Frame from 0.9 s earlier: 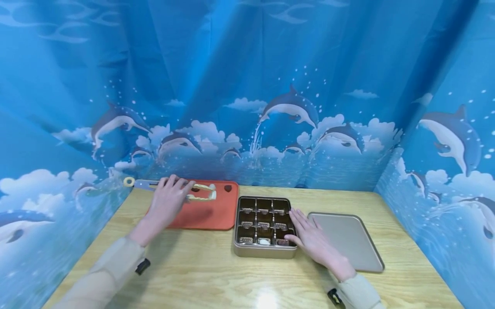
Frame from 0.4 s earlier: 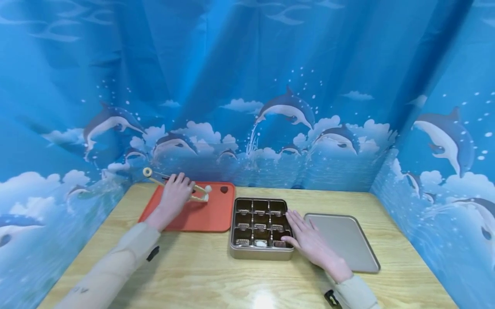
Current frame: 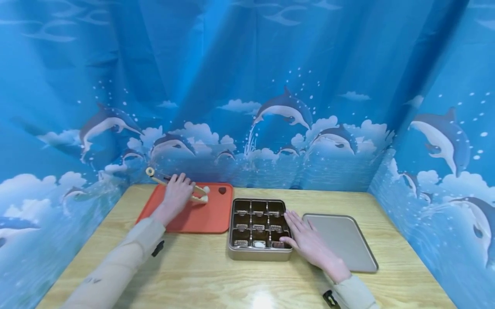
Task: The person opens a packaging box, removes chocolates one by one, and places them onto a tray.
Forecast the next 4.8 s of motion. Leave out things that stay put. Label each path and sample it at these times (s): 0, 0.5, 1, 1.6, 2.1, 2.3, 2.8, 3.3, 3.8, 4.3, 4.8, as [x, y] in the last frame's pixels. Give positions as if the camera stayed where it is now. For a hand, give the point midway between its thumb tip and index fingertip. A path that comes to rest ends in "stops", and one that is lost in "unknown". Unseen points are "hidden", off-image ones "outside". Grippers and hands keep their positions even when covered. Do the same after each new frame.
blue and cream tongs: [179, 186] [169, 193] [185, 199] [222, 208] [245, 210] [251, 212] [250, 217] [238, 213] [212, 205] [187, 192] [192, 188]
white oval chocolate: [259, 244] [259, 244] [259, 244] [259, 244] [259, 244] [259, 244] [261, 243] [263, 236] [253, 219] [227, 195] [221, 197]
left hand: [189, 188] [188, 192] [205, 198] [239, 218] [252, 220] [256, 223] [256, 228] [251, 220] [232, 212] [209, 193] [205, 193]

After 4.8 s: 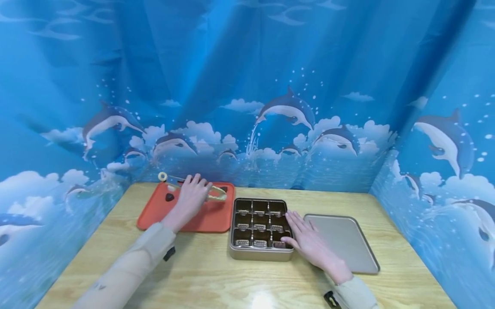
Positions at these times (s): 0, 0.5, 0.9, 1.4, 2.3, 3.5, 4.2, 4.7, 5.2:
blue and cream tongs: [193, 187] [197, 187] [193, 187] [201, 193] [244, 214] [271, 220] [254, 216] [235, 210] [162, 197]
brown chocolate: [278, 245] [278, 245] [278, 245] [278, 245] [278, 245] hidden [285, 237] [279, 222] [207, 194]
left hand: [207, 192] [207, 192] [210, 189] [222, 194] [263, 224] [284, 230] [270, 226] [257, 216] [188, 197]

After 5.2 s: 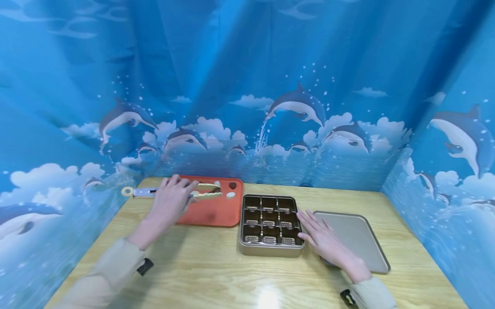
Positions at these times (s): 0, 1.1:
blue and cream tongs: [173, 191] [142, 195]
brown chocolate: [217, 190] [177, 201]
left hand: [198, 191] [159, 200]

